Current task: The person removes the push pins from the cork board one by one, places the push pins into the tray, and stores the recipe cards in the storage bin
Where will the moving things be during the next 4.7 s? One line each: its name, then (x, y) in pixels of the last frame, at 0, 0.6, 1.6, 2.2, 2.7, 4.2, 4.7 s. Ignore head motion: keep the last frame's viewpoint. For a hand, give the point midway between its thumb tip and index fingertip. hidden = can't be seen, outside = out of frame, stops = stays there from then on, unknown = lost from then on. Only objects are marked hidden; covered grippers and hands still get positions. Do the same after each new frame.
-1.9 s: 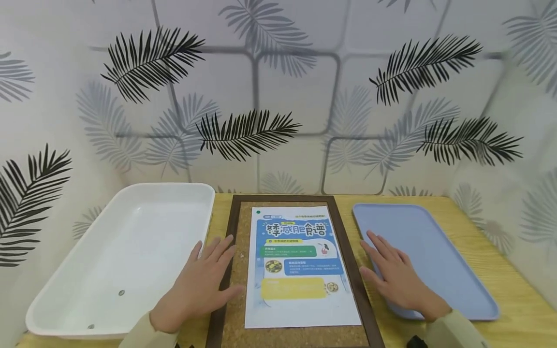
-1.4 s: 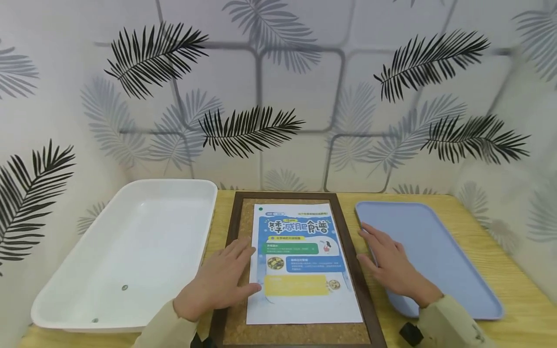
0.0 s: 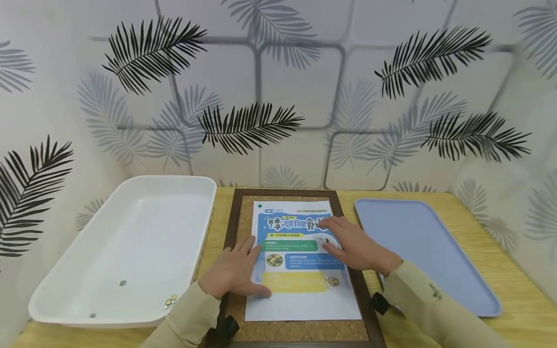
right hand: (318, 230) (301, 230) (286, 225) (278, 219) (274, 217) (264, 209) (265, 206)

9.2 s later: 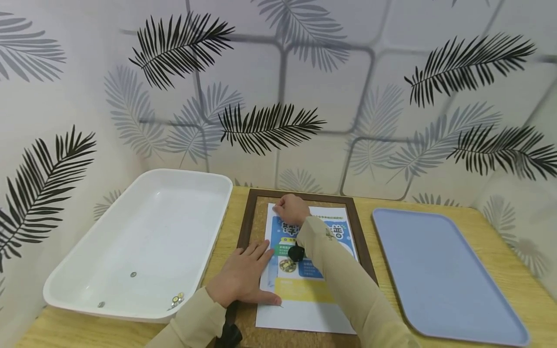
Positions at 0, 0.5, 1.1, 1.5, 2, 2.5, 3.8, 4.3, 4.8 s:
green push pin: hidden hidden hidden hidden hidden hidden (281, 214) (287, 217) (294, 217)
right hand: (278, 207) (278, 207) (278, 207) (277, 207) (276, 206) (277, 208) (285, 213) (290, 214) (295, 214)

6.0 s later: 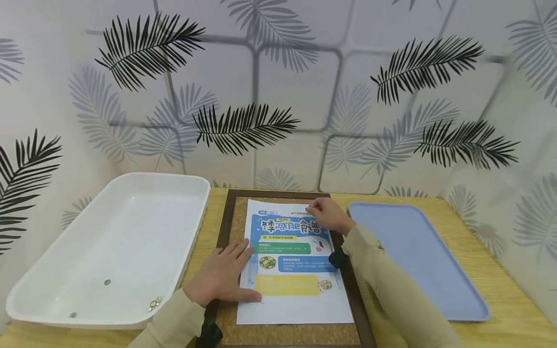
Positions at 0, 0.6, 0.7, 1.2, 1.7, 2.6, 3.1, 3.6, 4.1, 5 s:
green push pin: (307, 210) (324, 206) (326, 206) (338, 211) (358, 219) (373, 236) stops
right hand: (308, 208) (323, 206) (325, 206) (337, 211) (354, 218) (368, 234) (368, 234) (363, 232) (348, 232) (328, 235)

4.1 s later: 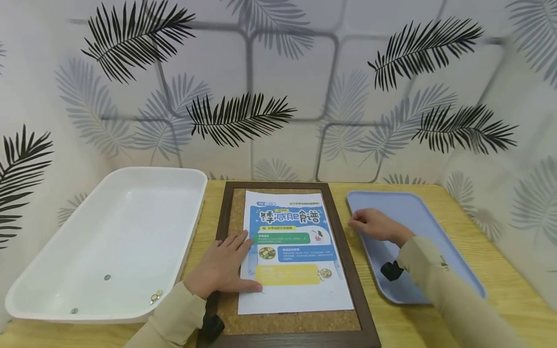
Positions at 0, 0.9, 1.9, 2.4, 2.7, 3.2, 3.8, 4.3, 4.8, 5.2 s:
right hand: (346, 221) (327, 226) (326, 225) (326, 225) (327, 226) (326, 225) (324, 227) (324, 226) (328, 225) (330, 227)

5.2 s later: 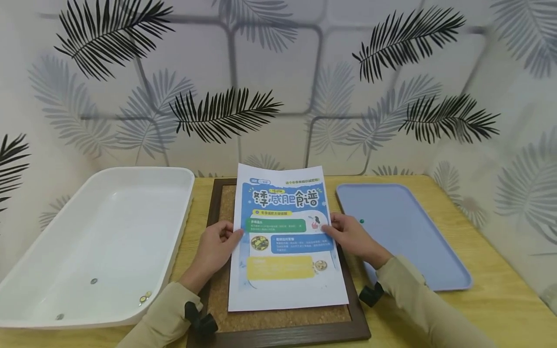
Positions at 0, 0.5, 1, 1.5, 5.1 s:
colorful printed recipe sheet: (285, 235) (284, 238) (278, 233) (260, 229) (125, 244)
left hand: (246, 229) (246, 228) (239, 223) (222, 218) (119, 215)
right hand: (319, 221) (320, 221) (312, 217) (298, 214) (203, 215)

